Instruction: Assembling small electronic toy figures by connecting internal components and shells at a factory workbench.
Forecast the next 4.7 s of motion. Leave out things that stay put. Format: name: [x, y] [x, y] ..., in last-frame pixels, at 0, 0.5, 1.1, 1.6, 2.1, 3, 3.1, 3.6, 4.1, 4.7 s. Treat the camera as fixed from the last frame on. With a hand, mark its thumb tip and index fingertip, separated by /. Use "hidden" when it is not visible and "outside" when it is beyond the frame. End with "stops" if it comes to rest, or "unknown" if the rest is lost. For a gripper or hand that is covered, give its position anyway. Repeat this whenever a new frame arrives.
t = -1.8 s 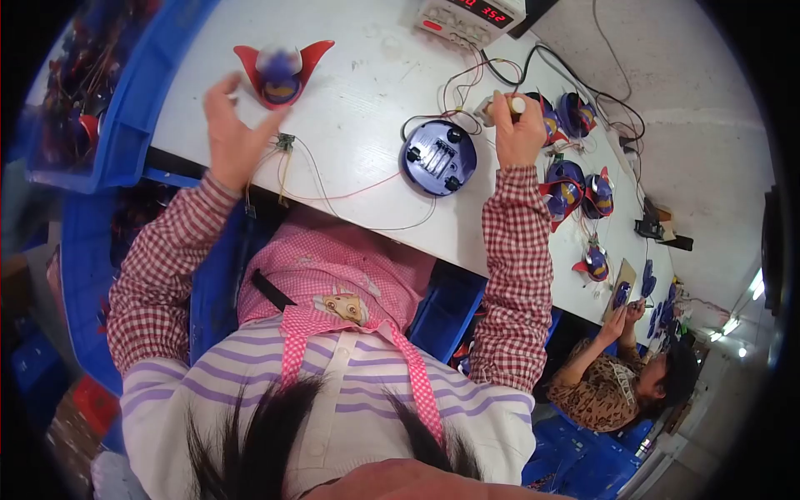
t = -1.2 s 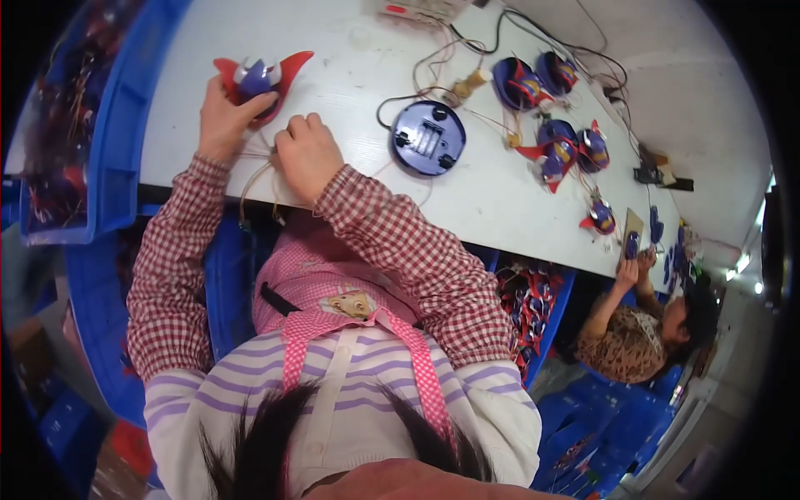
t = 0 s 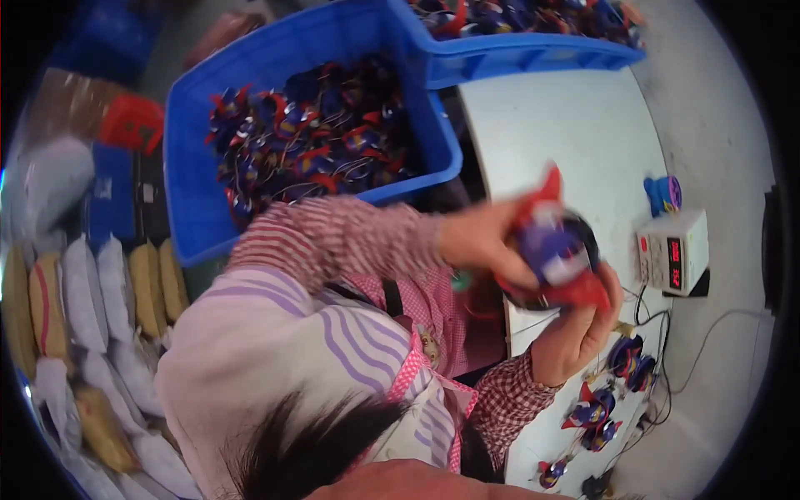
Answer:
purple toy head with red collar: [552, 250] [276, 58] hidden hidden hidden hidden hidden hidden hidden hidden
purple toy head with red collar: [628, 356] [628, 356] [628, 356] [629, 365] [622, 359] [591, 279] [581, 246] [574, 175] [565, 200] [565, 200]
round purple toy base: [622, 354] [622, 354] [622, 354] [622, 354] [622, 354] [613, 359] [574, 331] [554, 306] stops
wired battery test probe with cylindrical handle: [614, 325] [614, 325] [614, 325] [614, 325] [614, 325] [614, 325] [614, 325] [614, 325] [615, 330] [569, 324]
left hand: [527, 286]/[559, 221] [280, 63]/[277, 54] [320, 61]/[311, 48] [621, 378]/[645, 359] [607, 374]/[633, 349] [558, 310]/[607, 248] [555, 273]/[589, 215] [561, 192]/[567, 152] [569, 281]/[577, 269] [559, 281]/[567, 274]
right hand: [586, 292]/[602, 267] [477, 277]/[480, 268] [592, 421]/[596, 418] [643, 367]/[642, 367] [631, 351]/[625, 352] [622, 378]/[620, 372] [586, 351]/[582, 347] [566, 332]/[563, 345] [622, 327]/[620, 325] [562, 318]/[578, 319]

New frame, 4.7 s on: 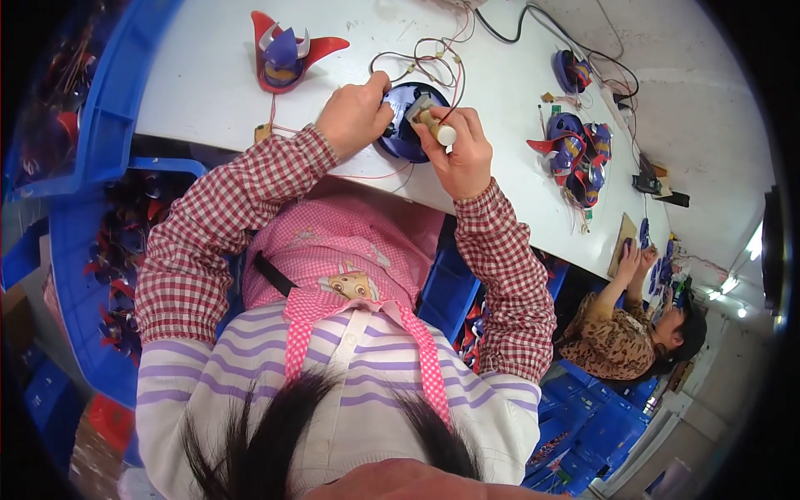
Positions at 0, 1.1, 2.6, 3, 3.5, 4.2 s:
small wired circuit board: hidden hidden [290, 219] [294, 226] [301, 209] [295, 201]
left hand: [385, 103]/[384, 89] [374, 114]/[378, 99] [285, 202]/[287, 209] [286, 210]/[292, 219] [247, 129]/[247, 113] [240, 175]/[234, 168]
right hand: [423, 127]/[435, 111] [416, 130]/[427, 109] [305, 224]/[301, 208] [302, 221]/[301, 213] [312, 204]/[304, 197] [307, 199]/[302, 191]

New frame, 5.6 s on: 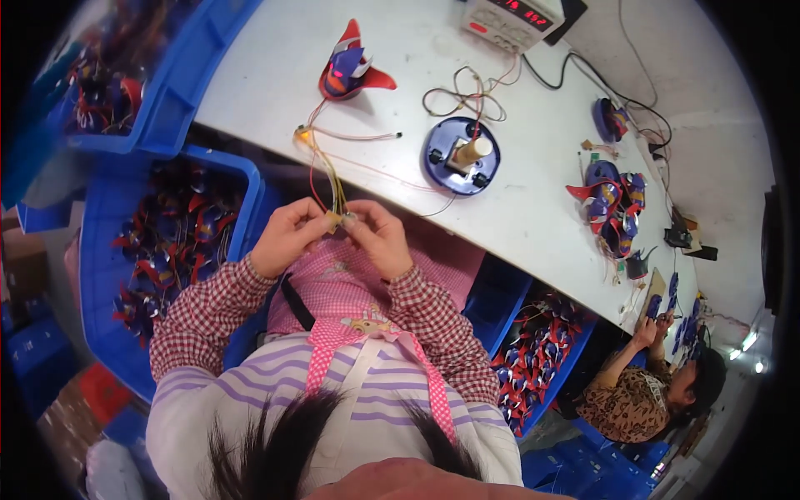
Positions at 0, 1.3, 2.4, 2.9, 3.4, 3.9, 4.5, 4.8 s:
purple toy head with red collar: [349, 69] [349, 69] [349, 69] [349, 69] [349, 69] [349, 69] [338, 64] [386, 75]
round purple toy base: [461, 156] [461, 156] [461, 156] [468, 159] [457, 134] [459, 153] stops
wired battery test probe with cylindrical handle: [470, 152] [470, 152] [470, 152] [470, 152] [464, 152] [541, 145] stops
small wired circuit board: [332, 221] [341, 220] [345, 216] hidden hidden hidden hidden [410, 227]
left hand: [326, 221]/[324, 228] [336, 222]/[333, 230] [339, 215]/[339, 227] [435, 198]/[439, 124] [437, 174]/[438, 109] [326, 99]/[299, 38] [343, 83]/[337, 60] [387, 92]/[385, 64]
right hand: [347, 224]/[344, 209] [346, 227]/[346, 204] [354, 229]/[355, 220] [462, 177]/[497, 148] [451, 147]/[463, 136] [547, 132]/[578, 129] [320, 144]/[327, 128] [461, 118]/[463, 119]

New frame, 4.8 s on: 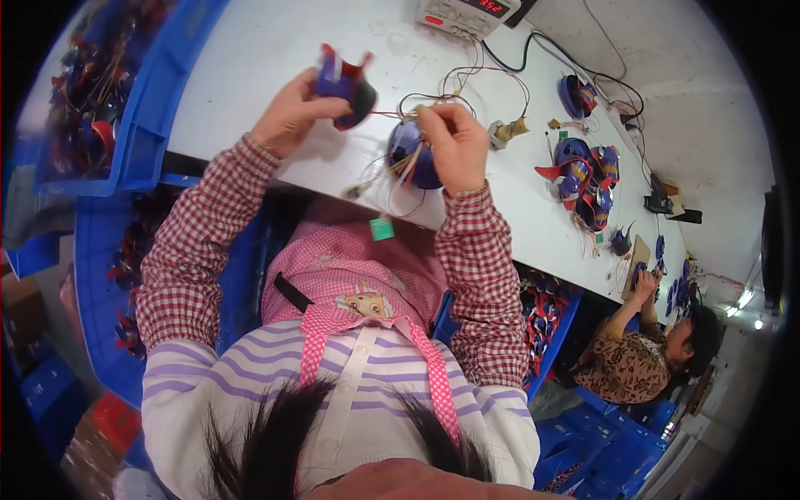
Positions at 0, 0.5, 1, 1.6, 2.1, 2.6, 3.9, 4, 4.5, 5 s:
purple toy head with red collar: [340, 87] [437, 146] [108, 297] [223, 251] hidden hidden hidden hidden hidden hidden
round purple toy base: [419, 154] [436, 158] [132, 283] hidden hidden hidden hidden hidden hidden hidden
purple toy head with red collar: [574, 179] [574, 179] [574, 179] [574, 179] [574, 179] [578, 176] [348, 135] [308, 124] [281, 74] [296, 62]
round purple toy base: [571, 155] [571, 155] [571, 155] [571, 155] [571, 155] [561, 148] [544, 178] [512, 186] [455, 171] [457, 164]
small wired circuit board: [381, 229] [258, 284] [179, 322] hidden hidden hidden hidden hidden hidden hidden
left hand: [344, 103]/[341, 73] [441, 173]/[419, 127] [123, 304]/[102, 277] [241, 267]/[223, 239] [195, 252]/[187, 234] [578, 197]/[573, 143] [325, 161]/[354, 89] [287, 146]/[311, 84] [260, 91]/[291, 59] [416, 127]/[414, 103]
right hand: [419, 118]/[422, 118] [459, 138]/[473, 124] [300, 204]/[293, 180] [349, 246]/[350, 231] [567, 201]/[571, 193] [573, 140]/[574, 133] [565, 180]/[560, 179] [537, 184]/[531, 182] [482, 173]/[481, 174] [511, 123]/[524, 123]

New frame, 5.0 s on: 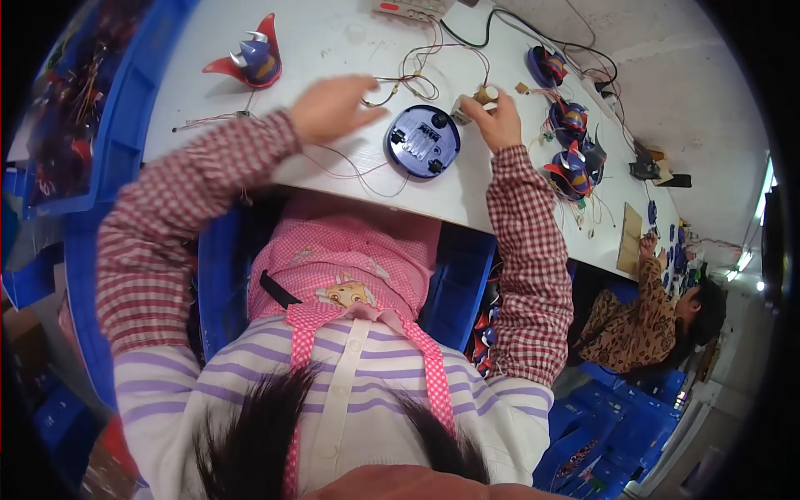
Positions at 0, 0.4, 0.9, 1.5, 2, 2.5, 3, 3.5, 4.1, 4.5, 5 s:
wired battery test probe with cylindrical handle: [474, 104] [459, 130] [424, 147] [433, 144] [422, 144] stops
small wired circuit board: hidden hidden hidden hidden hidden [188, 180] [218, 183] [220, 194] [221, 202] [229, 199] [242, 194]
left hand: [376, 109]/[373, 87] [394, 124]/[389, 112] [390, 130]/[389, 116] [331, 117]/[333, 104] [207, 135]/[208, 109] [187, 185]/[188, 178] [214, 185]/[225, 187] [216, 197]/[225, 200] [215, 205]/[223, 207] [224, 200]/[231, 205] [238, 199]/[244, 202]
right hand: [474, 96]/[489, 95] [453, 132]/[462, 125] [417, 154]/[424, 140] [428, 151]/[436, 134] [246, 123]/[254, 97] [249, 116]/[255, 111] [230, 179]/[225, 166] [270, 215]/[272, 206] [259, 226]/[256, 224] [270, 201]/[265, 185] [328, 132]/[330, 123]

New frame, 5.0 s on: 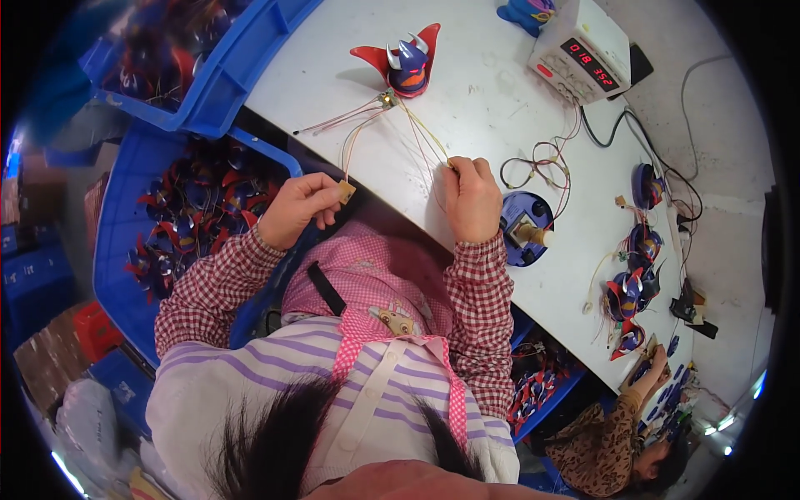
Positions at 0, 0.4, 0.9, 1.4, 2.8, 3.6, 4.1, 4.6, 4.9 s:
purple toy head with red collar: [408, 67] [408, 67] [408, 67] [408, 67] [408, 67] [421, 59] [530, 220] [404, 223] [115, 246]
round purple toy base: [524, 229] [524, 229] [524, 229] [524, 229] [524, 229] [524, 229] [520, 243] [435, 253] [127, 250]
wired battery test probe with cylindrical handle: [532, 232] [532, 232] [532, 232] [532, 232] [585, 228] stops
small wired circuit board: [345, 191] [350, 192] [361, 197] [365, 201] [314, 181] hidden hidden hidden hidden
left hand: [337, 192]/[341, 197] [342, 193]/[344, 197] [354, 198]/[357, 205] [357, 201]/[361, 209] [472, 223]/[476, 179] [430, 80]/[419, 61] [518, 239]/[520, 208] [423, 247]/[438, 198] [119, 255]/[121, 239]
right hand: [449, 171]/[454, 163] [448, 171]/[455, 163] [425, 194]/[439, 176] [377, 212]/[377, 203] [595, 219]/[595, 220] [403, 134]/[413, 129] [537, 228]/[550, 224] [481, 231]/[494, 212] [350, 236]/[352, 216]

